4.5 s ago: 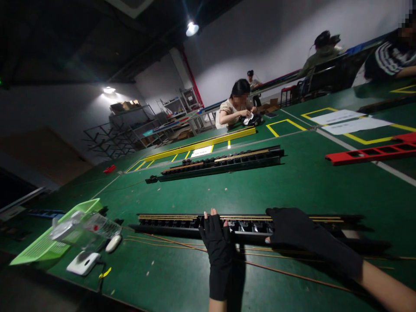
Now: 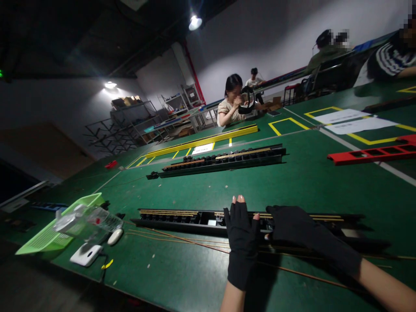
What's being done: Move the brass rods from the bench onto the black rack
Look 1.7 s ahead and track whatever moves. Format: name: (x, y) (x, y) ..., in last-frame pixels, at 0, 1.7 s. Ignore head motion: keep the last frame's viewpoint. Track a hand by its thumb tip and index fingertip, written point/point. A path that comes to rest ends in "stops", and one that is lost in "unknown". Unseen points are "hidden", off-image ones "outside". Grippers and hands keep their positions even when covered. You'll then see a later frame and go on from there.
left hand: (250, 217)/(246, 200) (227, 221)/(234, 208)

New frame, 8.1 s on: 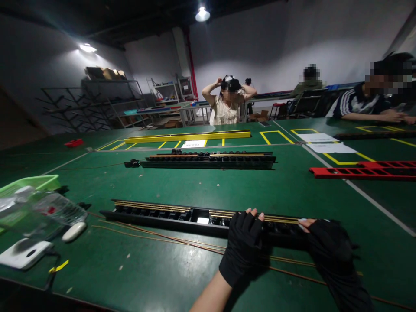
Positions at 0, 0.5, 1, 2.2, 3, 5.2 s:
left hand: (256, 231)/(263, 216) (255, 230)/(262, 215) (253, 228)/(261, 215) (256, 227)/(258, 211) stops

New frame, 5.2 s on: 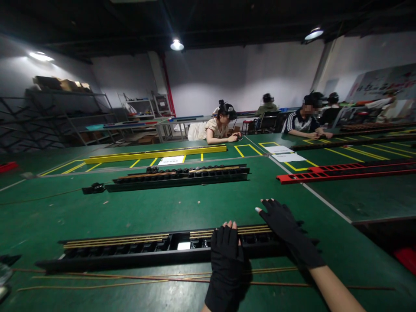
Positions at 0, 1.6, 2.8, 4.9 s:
left hand: (233, 241)/(236, 224) (234, 239)/(236, 223) (234, 238)/(235, 222) (241, 218)/(240, 212)
right hand: (264, 212)/(260, 207) (277, 214)/(272, 210) (263, 219)/(252, 216) (241, 207)/(233, 197)

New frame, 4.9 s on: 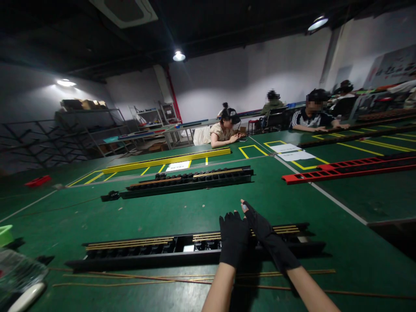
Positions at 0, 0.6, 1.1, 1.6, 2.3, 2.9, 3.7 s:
left hand: (242, 221)/(242, 214) (236, 219)/(234, 218) (229, 216)/(226, 213) (221, 222)/(223, 217) (214, 218)/(214, 219) (224, 220)/(222, 225) (237, 216)/(235, 220)

